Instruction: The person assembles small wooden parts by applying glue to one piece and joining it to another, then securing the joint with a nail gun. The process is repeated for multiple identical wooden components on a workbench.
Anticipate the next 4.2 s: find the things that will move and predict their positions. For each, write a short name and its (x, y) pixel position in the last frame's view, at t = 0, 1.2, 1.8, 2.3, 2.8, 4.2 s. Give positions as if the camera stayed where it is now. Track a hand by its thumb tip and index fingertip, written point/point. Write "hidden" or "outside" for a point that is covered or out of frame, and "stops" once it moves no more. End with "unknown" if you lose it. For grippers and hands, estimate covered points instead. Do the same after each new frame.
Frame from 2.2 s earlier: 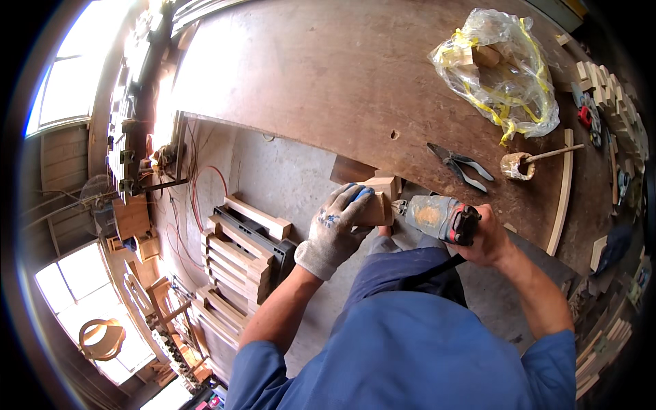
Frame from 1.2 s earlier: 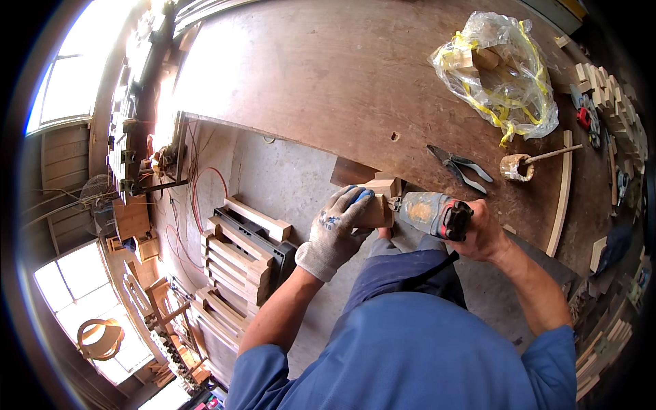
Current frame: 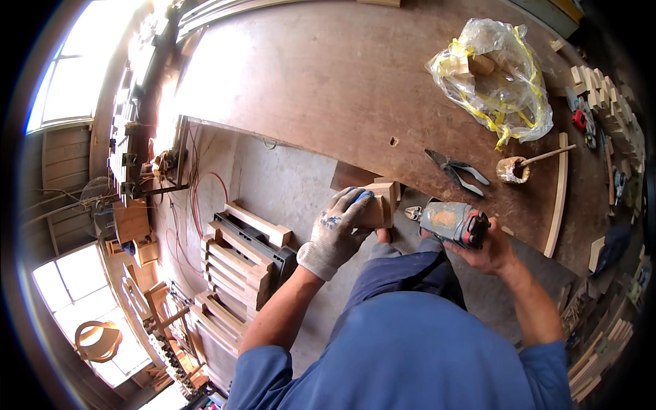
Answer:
grey pneumatic nail gun: (451, 221) (452, 235) (450, 234) (448, 235) (435, 231) (393, 223)
long wooden leg with block ends: (377, 205) (359, 205) (356, 206) (354, 206) (346, 204) (350, 215)
left hand: (367, 227)/(370, 196) (367, 229)/(340, 189) (379, 233)/(322, 202) (359, 232)/(335, 178) (340, 232)/(331, 176) (341, 236)/(344, 200)
right hand: (449, 245)/(449, 229) (449, 256)/(450, 234) (446, 254)/(449, 232) (445, 255)/(446, 234) (436, 254)/(437, 230) (404, 239)/(403, 231)

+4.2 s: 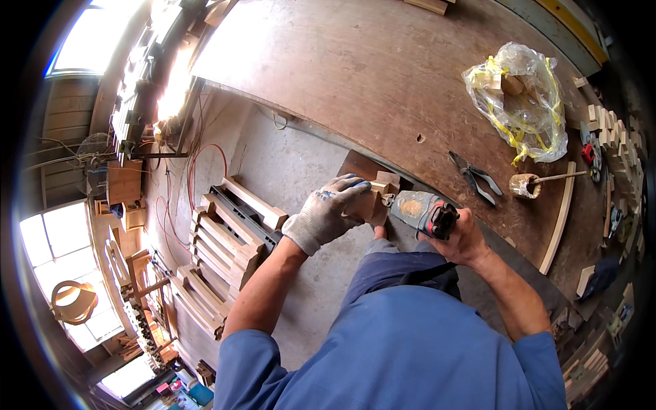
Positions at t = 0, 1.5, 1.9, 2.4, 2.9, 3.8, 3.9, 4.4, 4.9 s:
grey pneumatic nail gun: (422, 212) (417, 229) (418, 227) (450, 240) (574, 260) (568, 253) (563, 270) stops
long wooden leg with block ends: (371, 201) (370, 202) (370, 201) (370, 201) (379, 198) (345, 203) (350, 198) (352, 200) (352, 186)
left hand: (357, 222)/(368, 184) (359, 221)/(368, 185) (359, 221)/(369, 185) (356, 221)/(365, 185) (354, 218)/(359, 185) (337, 223)/(319, 195) (339, 221)/(321, 193) (349, 219)/(328, 188) (383, 228)/(348, 197)
right hand: (424, 232)/(423, 224) (421, 247)/(422, 236) (422, 245)/(423, 235) (443, 260)/(446, 244) (561, 264)/(564, 262) (562, 222)/(566, 213) (528, 218)/(532, 207) (368, 204)/(371, 190) (362, 191)/(362, 184)

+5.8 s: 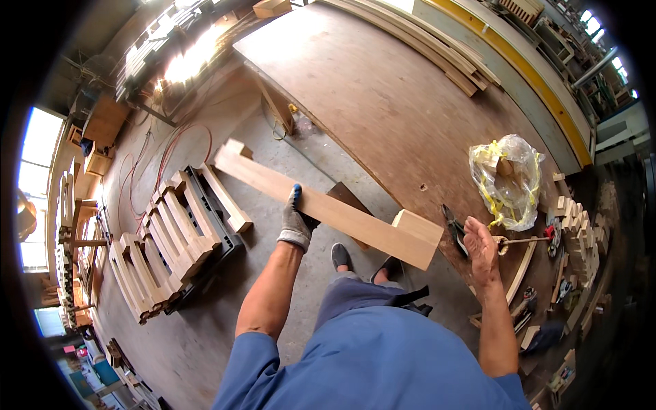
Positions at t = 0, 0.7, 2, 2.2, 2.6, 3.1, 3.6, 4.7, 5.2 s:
long wooden leg with block ends: (328, 208) (378, 248) (365, 216) (369, 220) (366, 200) (370, 210) (365, 207) (373, 207) (376, 207)
long thin wooden strip: (521, 270) (521, 270) (521, 270) (521, 270) (521, 270) (521, 270) (521, 270) (483, 288) (425, 237)
left hand: (297, 185)/(309, 190) (327, 226)/(350, 226) (362, 214)/(358, 197) (358, 214)/(357, 200) (353, 195)/(354, 188) (353, 213)/(351, 205) (348, 210)/(346, 202) (357, 200)/(336, 186) (364, 190)/(353, 183)
right hand: (463, 240)/(468, 217) (431, 263)/(467, 229) (375, 237)/(369, 177) (393, 218)/(407, 190) (382, 199)/(383, 182) (399, 223)/(402, 217) (459, 270)/(456, 273) (479, 283)/(481, 264) (412, 212)/(407, 192)

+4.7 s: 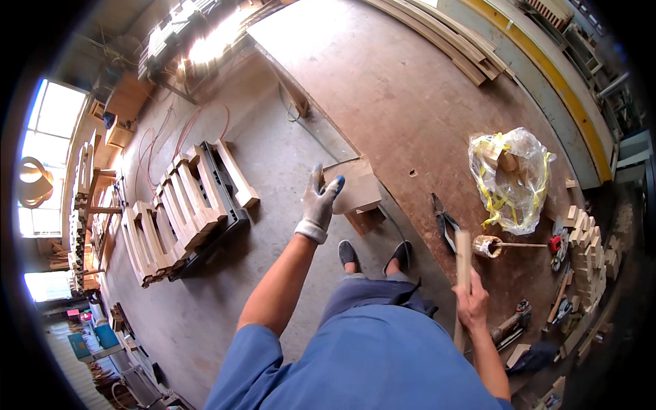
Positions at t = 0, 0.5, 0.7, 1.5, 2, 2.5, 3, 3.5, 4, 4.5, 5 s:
long thin wooden strip: (462, 289) (390, 221) (390, 219) (387, 219) (398, 278) (405, 252) (398, 227) (390, 221) (393, 254) (471, 335) (510, 290)
left hand: (336, 179)/(321, 165) (344, 170)/(336, 163) (346, 170)/(338, 164) (347, 171)/(339, 167) (349, 169)/(341, 166) (346, 185)/(329, 178) (350, 176)/(335, 165) (352, 179)/(335, 168) (349, 179)/(331, 169) (344, 179)/(319, 166) (360, 211)/(350, 161)
right hand: (462, 284)/(468, 263) (386, 195)/(386, 175) (387, 192)/(391, 172) (384, 189)/(386, 172) (404, 254)/(404, 238) (402, 217)/(399, 201) (391, 192)/(392, 177) (388, 189)/(390, 171) (398, 237)/(402, 216) (477, 309)/(472, 314) (508, 279)/(514, 275)

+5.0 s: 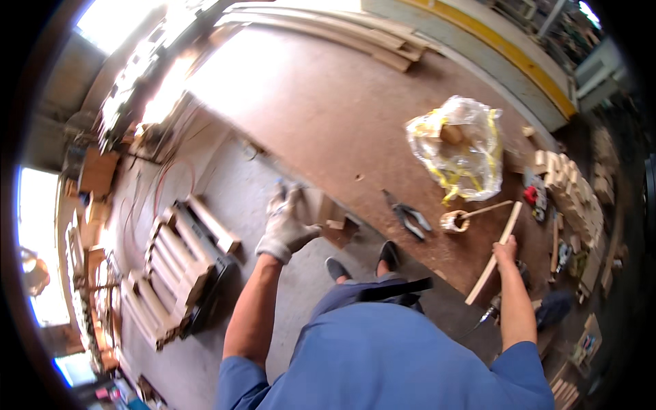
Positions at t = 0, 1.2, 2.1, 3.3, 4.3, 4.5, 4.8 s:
long thin wooden strip: (496, 254) (505, 223) stops
small wooden block: hidden hidden (448, 138) (388, 227) (420, 234) (421, 230) (423, 227)
thin glue applicator stick: (486, 209) (486, 209) (486, 209) (486, 209) (484, 227) (494, 223) (493, 227)
left hand: (317, 228)/(295, 186) (335, 222)/(299, 183) (325, 239)/(289, 205) (397, 244)/(395, 227) (410, 229)/(417, 229) (410, 224)/(421, 226) (410, 219)/(422, 225)
right hand: (495, 243)/(500, 238) (508, 158)/(508, 151) (451, 145)/(455, 139) (459, 232)/(457, 236) (483, 220)/(480, 227) (498, 217)/(490, 224) (504, 221)/(494, 227)

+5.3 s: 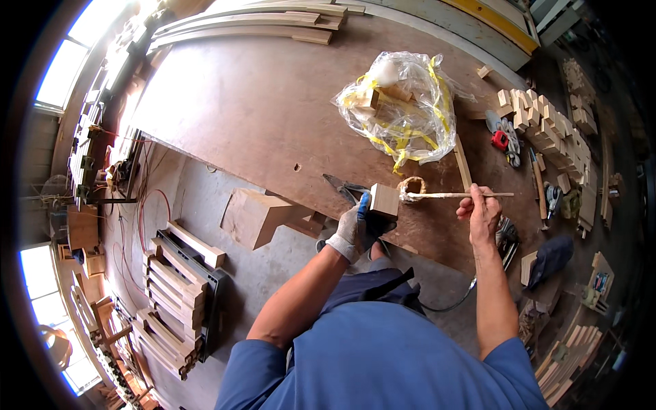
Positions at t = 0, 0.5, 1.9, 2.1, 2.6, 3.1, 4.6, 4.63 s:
thin glue applicator stick: (459, 195) (445, 203) (451, 210) (445, 218) (438, 214) (444, 219) (443, 206) (443, 206)
right hand: (479, 184)/(469, 192) (468, 193)/(458, 198) (467, 208)/(456, 206) (458, 217)/(448, 217) (452, 215)/(442, 215) (454, 219)/(445, 220) (463, 203)/(451, 204) (461, 202)/(449, 203)

